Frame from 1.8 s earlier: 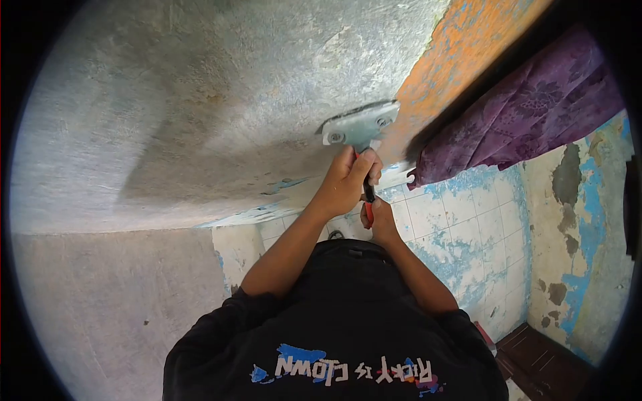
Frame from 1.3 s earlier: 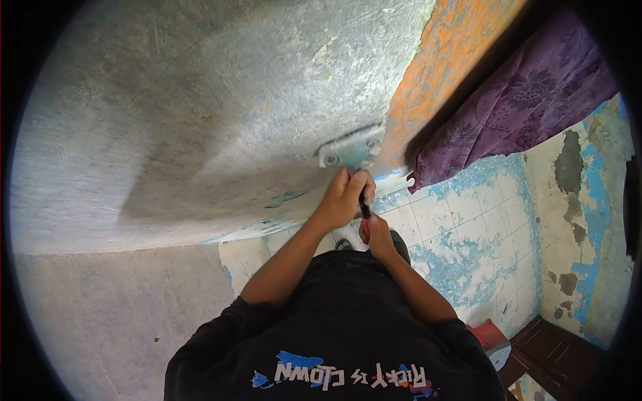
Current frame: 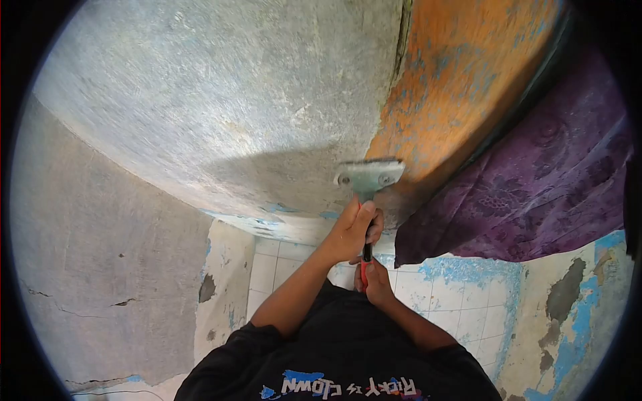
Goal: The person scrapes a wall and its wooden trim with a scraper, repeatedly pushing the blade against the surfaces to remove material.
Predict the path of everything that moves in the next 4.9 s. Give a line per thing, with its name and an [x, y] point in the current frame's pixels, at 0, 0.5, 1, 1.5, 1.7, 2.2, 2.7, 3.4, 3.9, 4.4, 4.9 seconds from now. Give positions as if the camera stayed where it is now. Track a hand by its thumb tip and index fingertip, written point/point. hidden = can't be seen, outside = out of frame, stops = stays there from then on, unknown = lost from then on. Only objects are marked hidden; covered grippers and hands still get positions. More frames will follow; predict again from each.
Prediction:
metal scraper with black and red handle: [367, 192] [380, 197] [382, 198] [374, 204] [348, 206] [347, 198] [348, 198] [349, 196] [345, 197] stops
left hand: [374, 201]/[373, 215] [380, 206]/[379, 222] [371, 213]/[367, 226] [355, 208]/[372, 211] [329, 198]/[342, 222] [320, 184]/[344, 217] [322, 184]/[349, 211] [321, 184]/[355, 209] [321, 182]/[355, 206] [319, 184]/[345, 215] [324, 189]/[334, 222]
right hand: [369, 262]/[353, 264] [366, 267]/[350, 266] [347, 267]/[330, 261] [336, 267]/[346, 265] [329, 263]/[344, 260] [324, 264]/[345, 258] [324, 264]/[346, 258] [324, 263]/[345, 256] [324, 263]/[344, 256] [322, 264]/[341, 256] [322, 262]/[327, 255]

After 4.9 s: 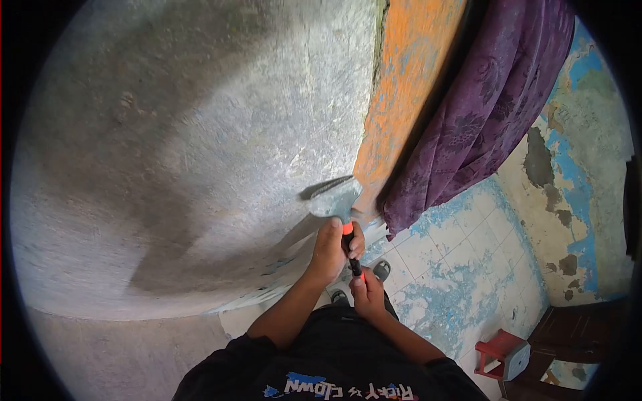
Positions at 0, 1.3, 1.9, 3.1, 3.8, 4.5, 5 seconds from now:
metal scraper with black and red handle: [344, 216] [345, 206] [345, 214] [344, 213] [345, 212] [343, 206] [346, 202]
left hand: [330, 217]/[353, 238] [332, 206]/[350, 239] [334, 213]/[351, 244] [332, 210]/[353, 244] [333, 208]/[355, 241] [337, 204]/[358, 236] [338, 203]/[357, 239]

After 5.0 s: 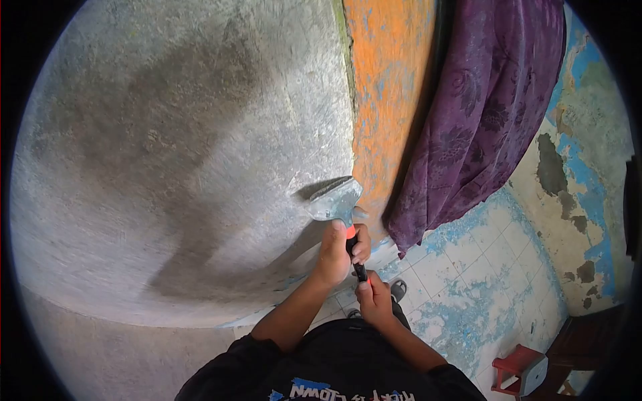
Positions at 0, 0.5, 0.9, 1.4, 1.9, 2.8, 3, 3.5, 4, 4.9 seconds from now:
metal scraper with black and red handle: [346, 220] [346, 222] [348, 216] [349, 211] [346, 219] [341, 211] [336, 215] [342, 212] stops
left hand: [332, 220]/[354, 252] [329, 219]/[352, 251] [331, 214]/[358, 244] [334, 212]/[356, 246] [327, 214]/[355, 244] [320, 216]/[353, 244] [316, 217]/[349, 246] [330, 215]/[369, 239] [331, 212]/[369, 231] [336, 213]/[367, 215]
right hand: [359, 282]/[357, 276] [361, 282]/[360, 276] [364, 279]/[361, 273] [360, 276]/[358, 271] [361, 276]/[361, 270] [361, 275]/[360, 267] [359, 287]/[357, 271] [380, 284]/[371, 274] [384, 272]/[377, 262] [386, 272]/[376, 266]

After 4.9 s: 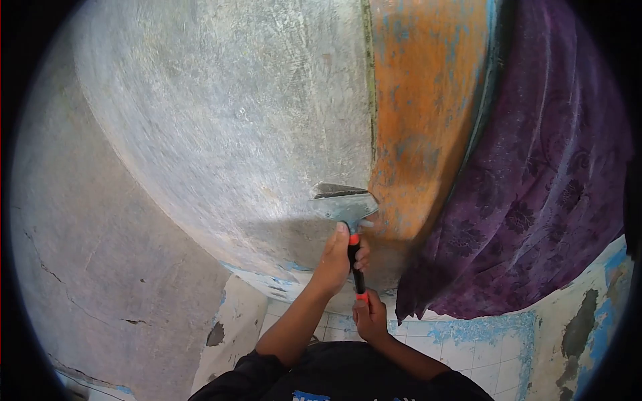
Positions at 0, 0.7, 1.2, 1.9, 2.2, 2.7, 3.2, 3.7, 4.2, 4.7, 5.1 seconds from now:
metal scraper with black and red handle: [352, 227] [346, 221] [354, 231] [353, 230] [353, 227] [359, 226] [359, 224] [358, 222] [359, 222] [366, 222] [357, 221]
left hand: [338, 222]/[363, 241] [329, 215]/[356, 243] [339, 223]/[356, 254] [337, 217]/[365, 231] [335, 211]/[357, 233] [338, 207]/[357, 234] [341, 207]/[349, 238] [337, 208]/[358, 231] [340, 207]/[346, 240] [345, 207]/[350, 237] [339, 205]/[349, 232]
right hand: [357, 301]/[355, 293] [356, 299]/[355, 288] [351, 303]/[346, 296] [341, 297]/[337, 293] [329, 292]/[326, 287] [339, 293]/[344, 287] [342, 294]/[344, 288] [337, 292]/[333, 286] [339, 292]/[340, 285] [340, 286]/[343, 281] [333, 286]/[330, 277]

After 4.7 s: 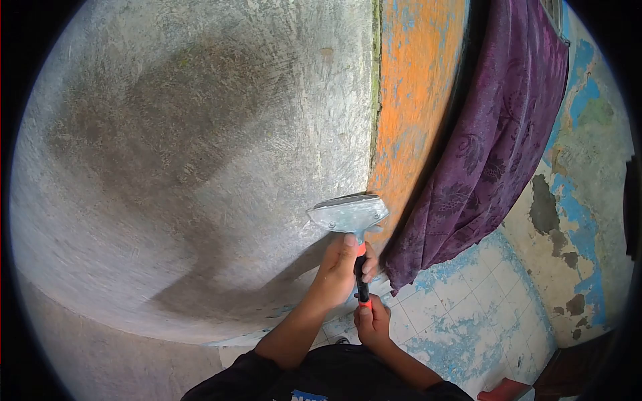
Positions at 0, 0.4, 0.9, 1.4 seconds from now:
right hand: [360, 306]/[357, 299] [358, 311]/[345, 304] [356, 307]/[349, 300] [361, 309]/[359, 301]

